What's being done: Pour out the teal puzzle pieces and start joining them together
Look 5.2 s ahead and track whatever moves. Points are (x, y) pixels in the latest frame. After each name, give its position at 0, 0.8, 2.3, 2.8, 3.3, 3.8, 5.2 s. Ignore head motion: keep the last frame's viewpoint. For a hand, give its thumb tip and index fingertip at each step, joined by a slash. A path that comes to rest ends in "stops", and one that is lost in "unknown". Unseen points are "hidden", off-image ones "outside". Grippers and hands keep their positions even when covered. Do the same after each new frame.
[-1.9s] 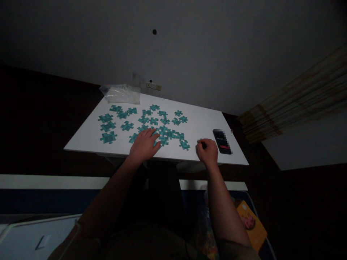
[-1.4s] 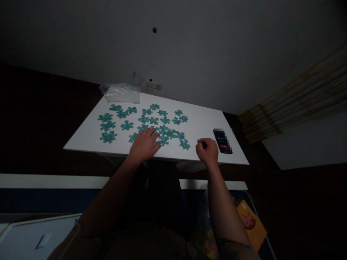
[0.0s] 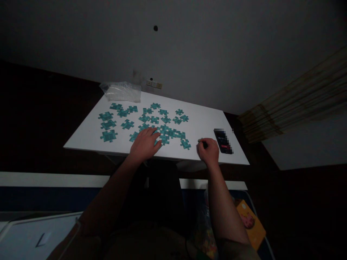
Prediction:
right hand: (201, 144)/(199, 143) (201, 144)/(199, 142) (210, 143)/(209, 143) (208, 143)/(207, 143) (206, 143)/(205, 143) stops

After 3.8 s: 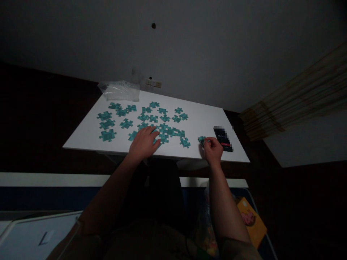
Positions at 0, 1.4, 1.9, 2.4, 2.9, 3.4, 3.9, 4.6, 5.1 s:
left hand: (159, 140)/(160, 134) (159, 139)/(160, 134) (159, 139)/(160, 134) (159, 139)/(160, 135) (159, 139)/(161, 135) (159, 139)/(160, 135) (158, 138)/(158, 126) (155, 137)/(153, 131) (156, 138)/(157, 131)

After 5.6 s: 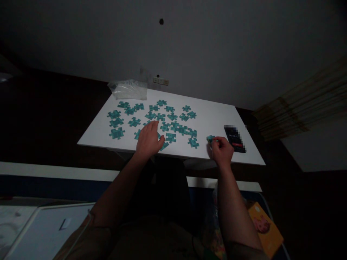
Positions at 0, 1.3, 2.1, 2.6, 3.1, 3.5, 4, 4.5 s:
teal puzzle piece: (117, 133) (117, 133) (114, 132) (125, 136) (129, 138) stops
teal puzzle piece: (117, 123) (117, 123) (117, 123) (123, 123) (128, 124) (128, 124) hidden hidden
left hand: (161, 135)/(159, 122) (166, 138)/(166, 129) (120, 129)/(115, 118) (128, 135)/(123, 124) (120, 127)/(111, 117) (127, 122)/(122, 114) (132, 114)/(126, 106) (125, 112)/(127, 108)
right hand: (213, 142)/(212, 141) (217, 140)/(216, 140) (214, 141)/(214, 140) (214, 141)/(213, 140) (214, 142)/(213, 140) (215, 142)/(213, 140) (215, 142)/(213, 140) (223, 139)/(218, 138)

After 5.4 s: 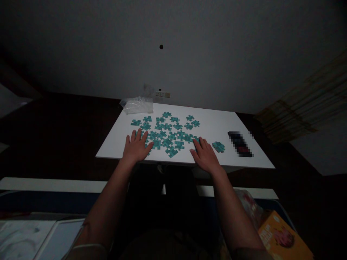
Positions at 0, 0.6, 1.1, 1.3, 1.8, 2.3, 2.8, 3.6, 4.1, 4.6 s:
left hand: (153, 142)/(147, 132) (161, 145)/(159, 134) (161, 156)/(162, 137) (153, 156)/(157, 139) (156, 156)/(157, 144) (157, 154)/(157, 145) (158, 158)/(155, 144) (156, 156)/(153, 144) (153, 154)/(154, 143) (154, 153)/(153, 145)
right hand: (192, 149)/(193, 141) (177, 155)/(177, 145) (175, 154)/(176, 144) (175, 155)/(176, 145) (179, 154)/(179, 145) (180, 155)/(179, 149) (177, 155)/(178, 152) stops

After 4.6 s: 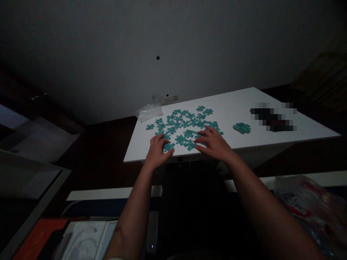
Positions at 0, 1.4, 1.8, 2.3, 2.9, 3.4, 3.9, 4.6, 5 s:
left hand: (172, 150)/(169, 143) (166, 148)/(169, 142) (166, 148)/(169, 141) (167, 148)/(169, 140) (193, 155)/(198, 151) (192, 161)/(198, 153) (192, 164)/(198, 153) (191, 164)/(197, 153) (188, 164)/(193, 153)
right hand: (195, 147)/(194, 143) (204, 139)/(200, 134) (192, 136)/(188, 130) (195, 135)/(186, 127) (202, 139)/(203, 136) (202, 139)/(206, 138) (204, 140)/(208, 139) (203, 140)/(202, 138) (205, 142)/(201, 141)

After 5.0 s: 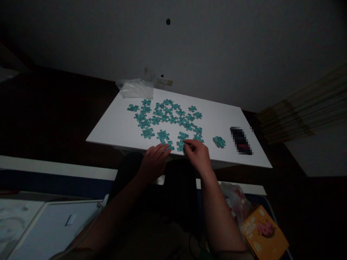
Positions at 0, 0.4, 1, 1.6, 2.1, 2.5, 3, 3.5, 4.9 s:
left hand: (161, 160)/(171, 151) (160, 159)/(168, 151) (176, 167)/(181, 152) (177, 166)/(183, 153) (173, 165)/(181, 153) (173, 161)/(180, 153) (173, 159)/(176, 154) (177, 162)/(182, 154) (177, 167)/(185, 153)
right hand: (185, 145)/(182, 142) (192, 142)/(188, 138) (185, 139)/(179, 131) (190, 134)/(186, 126) (208, 132)/(203, 126) (205, 143)/(201, 133) (209, 143)/(204, 133) (199, 143)/(198, 136) (197, 137)/(199, 134)

